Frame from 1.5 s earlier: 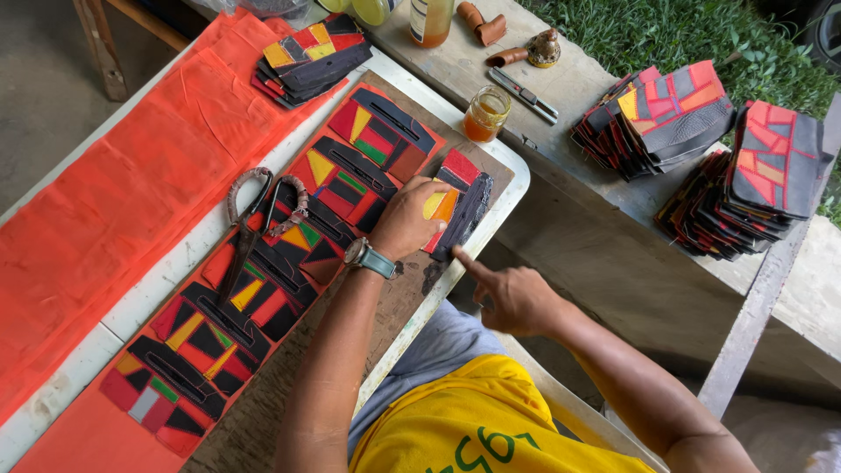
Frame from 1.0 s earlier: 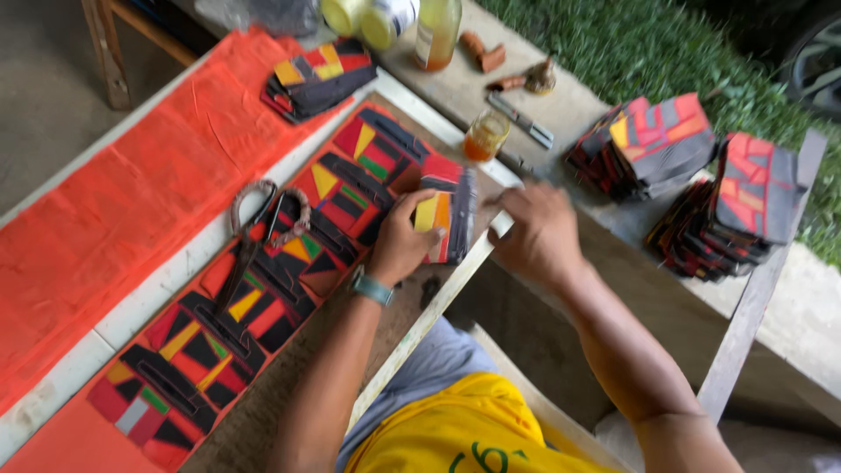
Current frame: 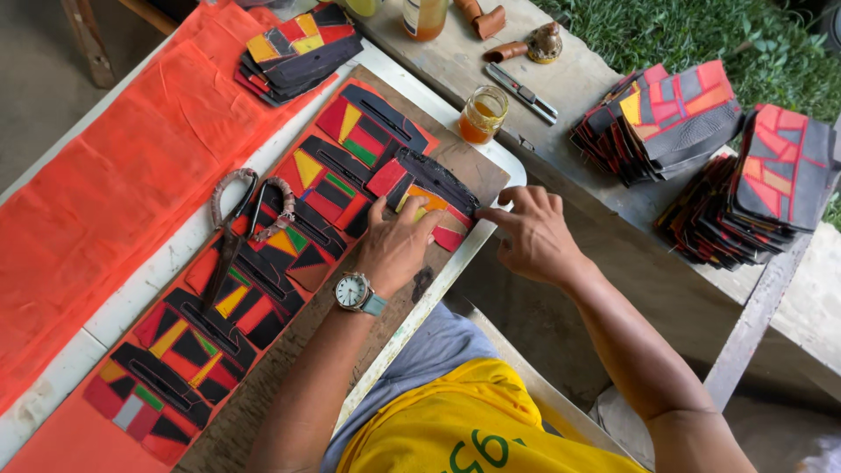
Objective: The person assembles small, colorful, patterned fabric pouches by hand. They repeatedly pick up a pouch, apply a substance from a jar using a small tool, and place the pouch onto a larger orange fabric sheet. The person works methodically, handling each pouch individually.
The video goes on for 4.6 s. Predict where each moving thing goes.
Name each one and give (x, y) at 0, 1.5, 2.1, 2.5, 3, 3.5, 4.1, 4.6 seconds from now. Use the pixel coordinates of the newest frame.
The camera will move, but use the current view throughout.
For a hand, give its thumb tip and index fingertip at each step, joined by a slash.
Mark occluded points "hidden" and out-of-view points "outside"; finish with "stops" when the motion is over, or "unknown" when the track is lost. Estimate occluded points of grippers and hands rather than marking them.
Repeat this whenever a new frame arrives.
patchwork pouch panel with yellow, orange and red patches: (426, 197) (431, 203) (441, 226) (447, 222) (449, 225) (451, 225) stops
left hand: (431, 235)/(442, 214) (434, 242)/(441, 215) (437, 231)/(442, 199) (434, 239)/(439, 199) (434, 243)/(442, 200) (439, 243)/(445, 201) (437, 243)/(443, 198) (441, 246)/(446, 191)
right hand: (508, 249)/(482, 218) (490, 284)/(460, 248) (509, 129)/(479, 106) (546, 156)/(516, 131) (512, 278)/(488, 201) (512, 149)/(508, 125) (499, 295)/(480, 210) (476, 327)/(447, 259)

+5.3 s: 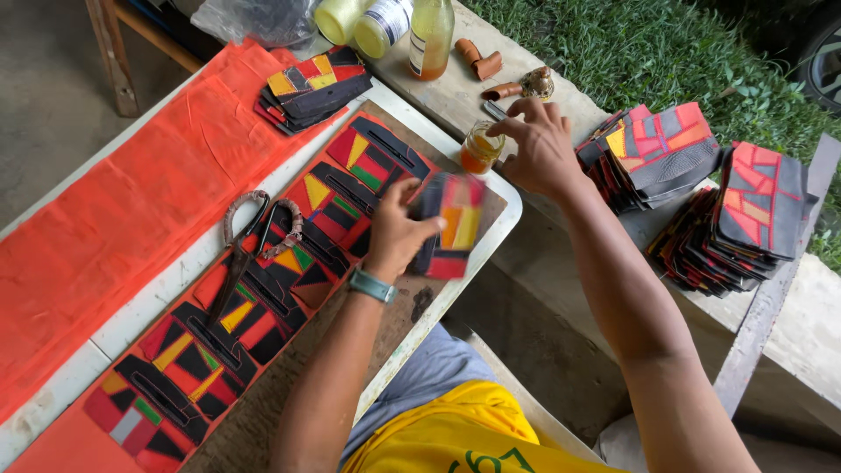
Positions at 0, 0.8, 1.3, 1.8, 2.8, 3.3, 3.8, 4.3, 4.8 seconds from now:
patchwork pouch panel with yellow, orange and red patches: (448, 226) (429, 217) stops
left hand: (440, 219)/(422, 183) (427, 223)/(406, 207) (429, 221)/(408, 205) (427, 220)/(402, 203) (430, 221)/(404, 206) (431, 223)/(404, 204) (426, 221)/(399, 200) (424, 225)/(396, 209) (427, 224)/(398, 201)
right hand: (515, 164)/(492, 134) (519, 287)/(497, 245) (529, 149)/(512, 109) (518, 176)/(509, 145) (486, 308)/(464, 249) (478, 312)/(459, 259) (497, 158)/(495, 141) (495, 283)/(473, 233) (496, 281)/(469, 254)

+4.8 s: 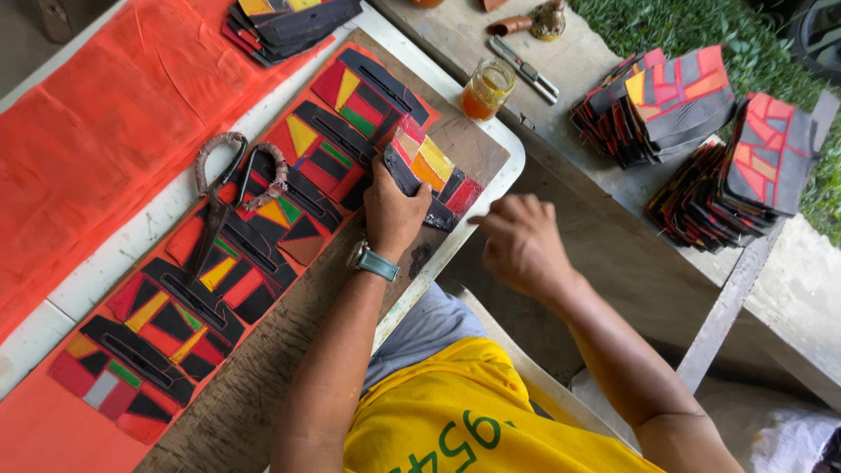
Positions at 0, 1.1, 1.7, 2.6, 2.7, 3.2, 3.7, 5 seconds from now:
patchwork pouch panel with yellow, orange and red patches: (430, 172) (372, 158) outside outside (41, 472) outside outside outside
left hand: (427, 180)/(396, 155) (332, 197)/(335, 171) outside outside outside (20, 464)/outside (30, 449)/outside outside
right hand: (498, 241)/(472, 213) (424, 187)/(456, 128) (235, 350)/(212, 252) (245, 341)/(202, 271) (244, 341)/(202, 273) (181, 366)/(119, 308) (178, 370)/(104, 324) outside/(13, 435)

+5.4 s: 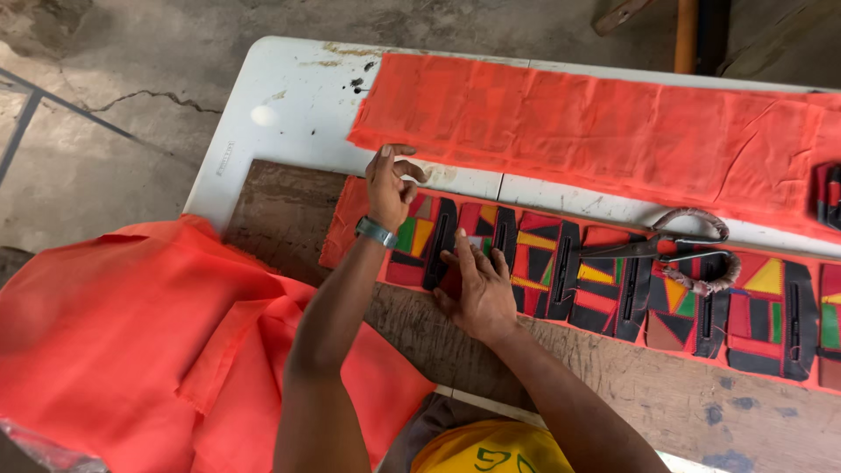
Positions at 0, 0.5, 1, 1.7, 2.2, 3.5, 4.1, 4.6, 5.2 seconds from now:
left hand: (381, 156)/(403, 165) (356, 217)/(380, 213) (416, 241)/(440, 239) (459, 173)/(472, 186) (400, 138)/(421, 145) (463, 278)/(444, 202) (464, 282)/(446, 202) (471, 205)/(483, 172) (381, 197)/(396, 191)
right hand: (438, 292)/(467, 230) (452, 290)/(475, 233) (540, 248)/(547, 221) (545, 245)/(549, 220) (526, 245)/(548, 216) (454, 254)/(469, 219) (509, 306)/(526, 262) (511, 308)/(534, 267) (568, 360)/(588, 324)

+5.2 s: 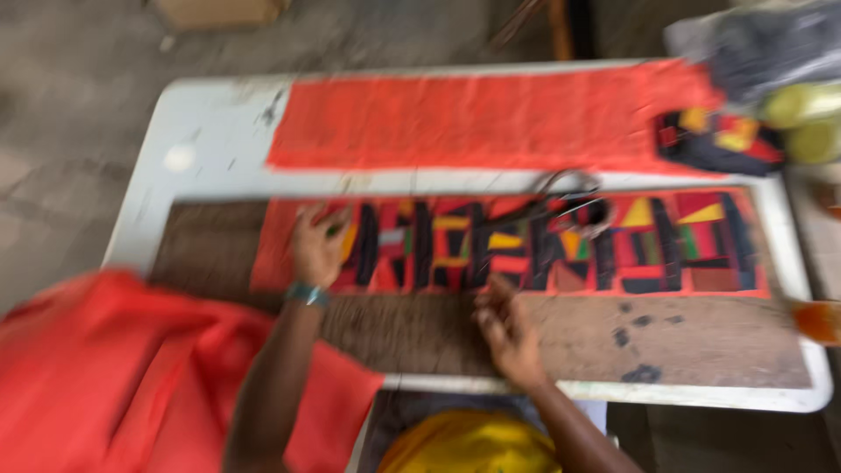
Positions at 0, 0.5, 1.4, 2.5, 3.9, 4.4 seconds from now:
patchwork pouch panel with yellow, red and black patches: (729, 141) (729, 141) (699, 104) (722, 293) (730, 304) (739, 297)
left hand: (297, 211)/(311, 204) (617, 154)/(623, 128) (684, 134)/(671, 126) (693, 291)/(696, 264) (719, 295)/(743, 273) (714, 299)/(744, 278)
right hand: (485, 311)/(494, 276) (568, 360)/(581, 320) outside (792, 363)/(783, 320) outside outside

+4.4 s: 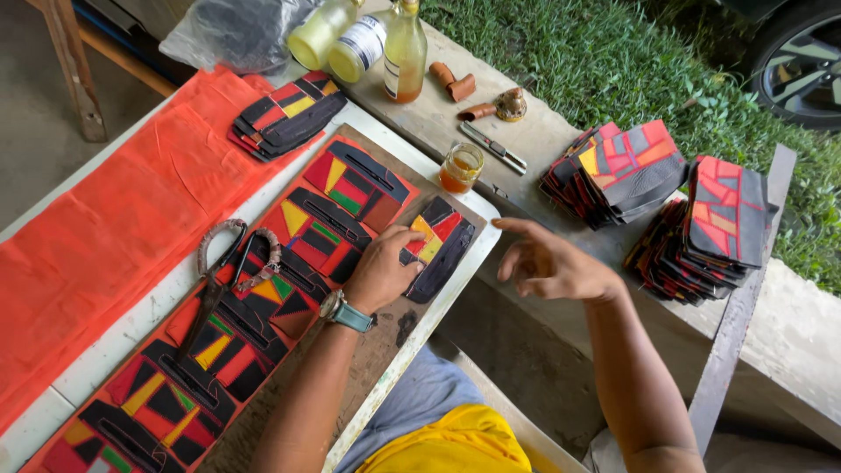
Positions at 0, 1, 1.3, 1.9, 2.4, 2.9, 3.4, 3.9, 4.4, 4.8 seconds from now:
patchwork pouch panel with yellow, red and black patches: (434, 246) (436, 247) (436, 245) (437, 246) (438, 253) (438, 250) (402, 235) (407, 237) stops
left hand: (420, 266)/(421, 236) (423, 268)/(421, 238) (424, 265)/(423, 238) (423, 267)/(423, 239) (425, 273)/(425, 245) (424, 271)/(423, 243) (384, 280)/(377, 254) (418, 272)/(426, 253) stops
right hand: (527, 289)/(494, 222) (479, 328)/(453, 268) (465, 317)/(447, 279) (479, 189)/(477, 165) (471, 337)/(452, 273) (461, 345)/(436, 304) (470, 185)/(467, 153) (495, 224)/(479, 180) (485, 301)/(458, 243) (482, 321)/(451, 258)

